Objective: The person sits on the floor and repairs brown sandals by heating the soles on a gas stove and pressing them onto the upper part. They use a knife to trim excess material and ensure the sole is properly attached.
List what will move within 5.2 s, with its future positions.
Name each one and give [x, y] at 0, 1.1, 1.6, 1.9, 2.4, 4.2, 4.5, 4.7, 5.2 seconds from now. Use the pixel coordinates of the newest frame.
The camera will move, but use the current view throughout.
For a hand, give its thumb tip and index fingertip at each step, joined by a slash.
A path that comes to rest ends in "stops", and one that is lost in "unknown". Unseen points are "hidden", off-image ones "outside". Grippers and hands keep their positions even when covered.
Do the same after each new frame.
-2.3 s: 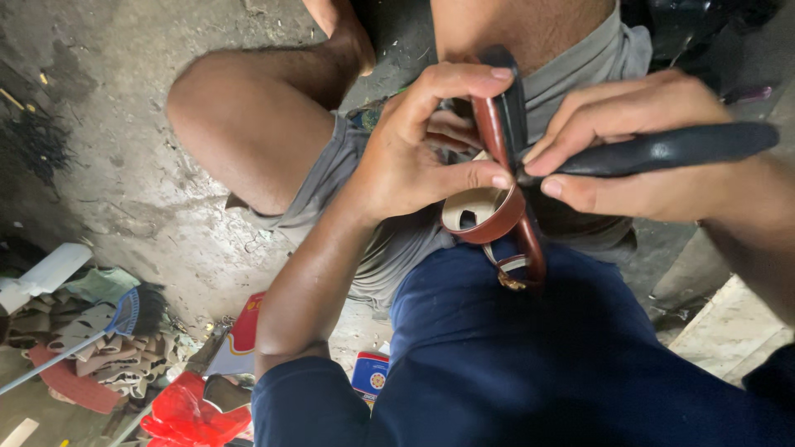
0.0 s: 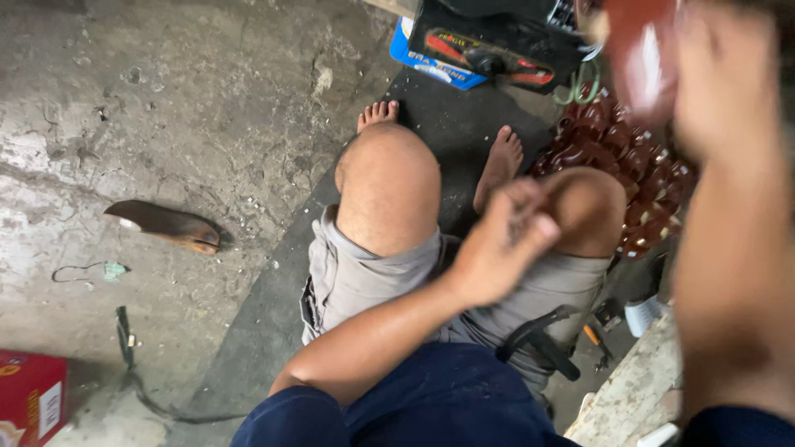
brown strap sandal with black sole: hidden [563, 322] [553, 322] [550, 332] [539, 334] hidden hidden hidden hidden
left hand: [550, 231]/[535, 188] [562, 376]/[565, 282] [555, 375]/[556, 282] [555, 375]/[553, 287] [552, 384]/[545, 303] [528, 224]/[523, 178] [529, 219]/[523, 170] [534, 217]/[530, 165] [477, 78]/outside

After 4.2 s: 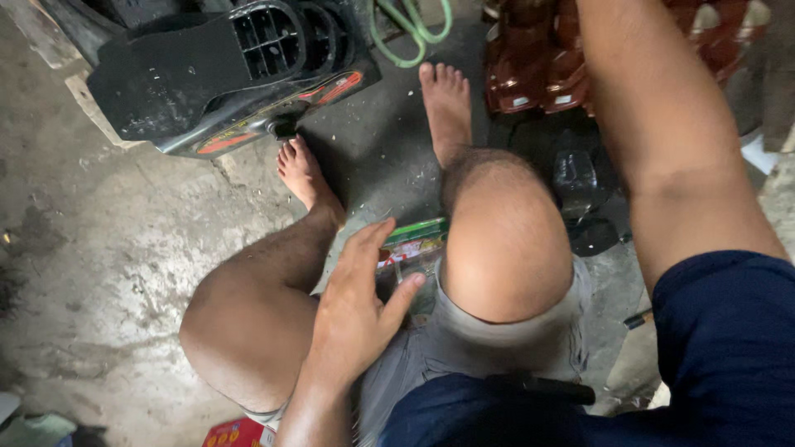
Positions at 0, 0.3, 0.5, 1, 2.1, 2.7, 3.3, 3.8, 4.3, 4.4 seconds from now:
black rubber sole: [199, 68] [199, 68] [199, 68] [199, 68] [201, 81] outside [171, 2] [498, 210] [562, 313] [562, 313]
left hand: [418, 277]/[386, 220] [414, 273]/[378, 214] [408, 281]/[370, 219] [274, 115]/[174, 9] [161, 32]/outside [250, 13]/outside [214, 45]/[138, 4] [400, 221]/[401, 183] [535, 272]/[518, 202] [534, 274]/[529, 204]

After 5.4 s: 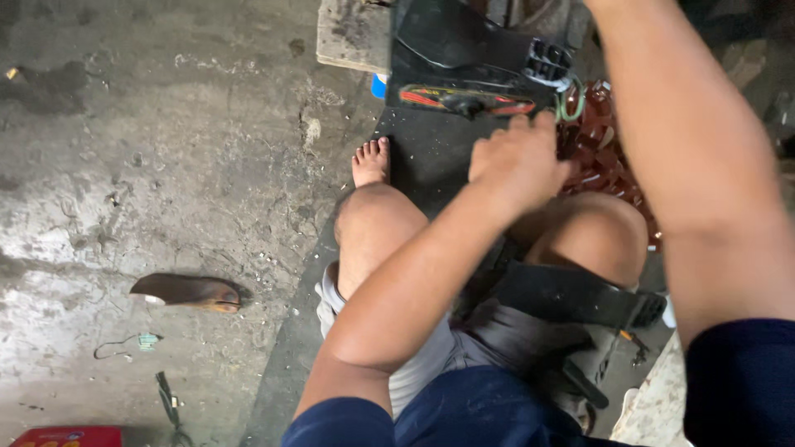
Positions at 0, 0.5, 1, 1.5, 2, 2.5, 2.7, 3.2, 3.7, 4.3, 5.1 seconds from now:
black rubber sole: [578, 296] [578, 296] [578, 296] [578, 296] [578, 296] [561, 262] [585, 263] [610, 355] [532, 376] [526, 379] [509, 320]
brown sandal upper with tan underside: hidden hidden hidden [512, 272] [495, 316] [487, 314] [490, 316] [484, 323] [498, 371] [496, 379] [504, 275]
left hand: [569, 167]/[541, 127] [571, 155]/[537, 118] [550, 73]/[508, 27] [548, 243]/[536, 198] [495, 281]/[482, 231] [486, 278]/[477, 230] [479, 276]/[475, 230] [476, 287]/[476, 242] [467, 352]/[513, 278] [513, 357]/[512, 298] [422, 303]/[406, 253]

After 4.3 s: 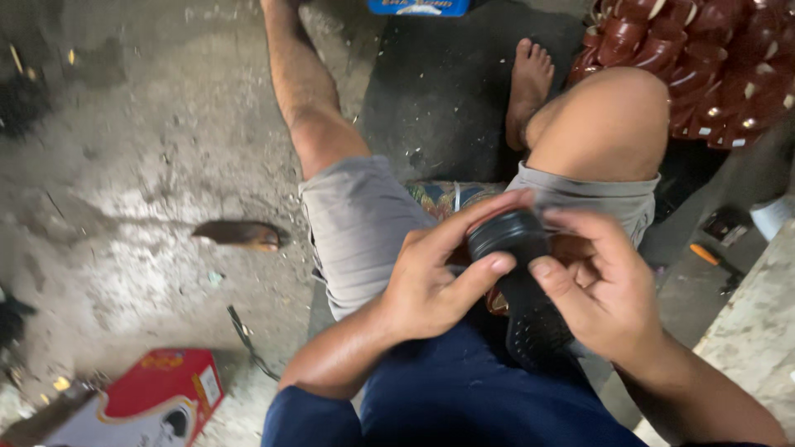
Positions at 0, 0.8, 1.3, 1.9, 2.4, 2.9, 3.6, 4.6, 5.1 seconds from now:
black rubber sole: [524, 283] [523, 231] [532, 238] [534, 244] [528, 250] [524, 245] [525, 252] [506, 193] [554, 207]
brown sandal upper with tan underside: [497, 288] [520, 186] [520, 210] [524, 217] [548, 228] [531, 200] [533, 197] [448, 207] [537, 227]
left hand: [508, 258]/[510, 194] [416, 211]/[404, 163] [502, 277]/[479, 211] [508, 260]/[506, 246] [540, 263]/[538, 219] [506, 223]/[505, 201] [512, 206]/[516, 196] [568, 232]/[568, 219] [555, 224]/[555, 214]
right hand: [542, 267]/[550, 216] [588, 290]/[598, 269] [573, 213]/[593, 197] [577, 225]/[590, 203] [573, 243]/[574, 218] [574, 217]/[582, 200] [549, 202]/[547, 196] [564, 239]/[584, 213] [585, 244]/[590, 211]

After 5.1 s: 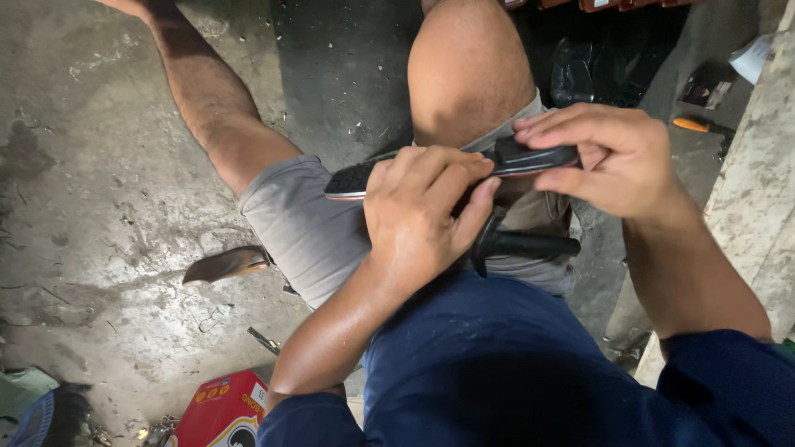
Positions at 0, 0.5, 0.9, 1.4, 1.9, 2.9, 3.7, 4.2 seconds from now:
black rubber sole: [478, 164] [512, 132] [722, 216] [493, 211] [406, 216] [453, 184] hidden hidden
brown sandal upper with tan underside: [478, 181] [515, 148] [694, 231] [516, 268] [430, 225] [467, 213] [420, 146] [419, 200]
left hand: [492, 177]/[487, 167] [501, 165]/[490, 145] [603, 304]/[610, 232] [472, 306]/[427, 263] [398, 257]/[335, 225] [352, 223]/[380, 177] [390, 120]/[392, 87] [339, 189]/[354, 126]
right hand: [541, 183]/[539, 144] [594, 138]/[586, 113] [682, 191]/[714, 124] [520, 255]/[498, 205] [444, 222]/[435, 176] [481, 213]/[477, 190] [458, 165]/[435, 148] [459, 194]/[451, 189]

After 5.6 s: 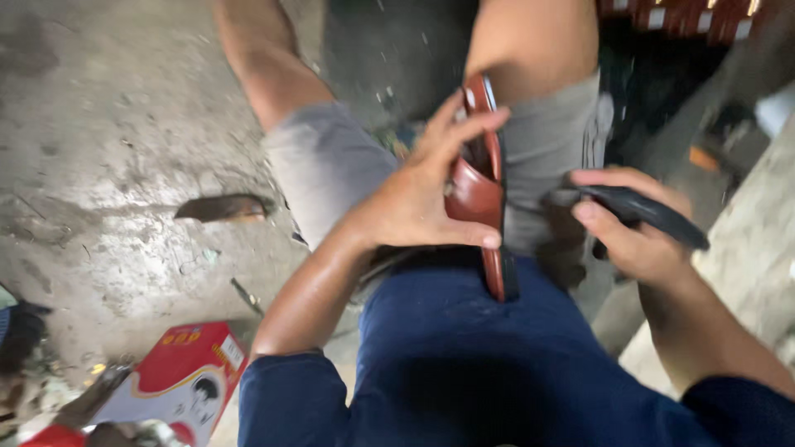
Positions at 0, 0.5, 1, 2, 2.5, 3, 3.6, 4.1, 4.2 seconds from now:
black-handled cobbler's tool: [631, 209] [572, 237] [575, 240] [585, 214] [603, 215] [624, 219] [643, 196] [593, 216] [576, 231]
black rubber sole: [499, 186] [487, 179] [484, 186] [483, 168] [497, 178] [508, 199] [518, 209] [491, 209] [484, 218]
brown sandal upper with tan underside: [478, 189] [470, 188] [467, 194] [467, 176] [479, 186] [487, 214] [493, 228] [474, 201] [468, 210]
left hand: [488, 240]/[493, 121] [481, 260]/[479, 130] [483, 267]/[476, 137] [487, 229]/[457, 98] [493, 218]/[487, 131] [503, 220]/[503, 168] [512, 230]/[510, 200] [484, 236]/[494, 172] [474, 237]/[486, 186]
right hand: [579, 215]/[582, 184] [522, 264]/[512, 249] [513, 264]/[505, 247] [516, 233]/[509, 215] [531, 229]/[530, 213] [545, 236]/[542, 216] [560, 235]/[552, 211] [525, 247]/[523, 229] [517, 248]/[515, 234]

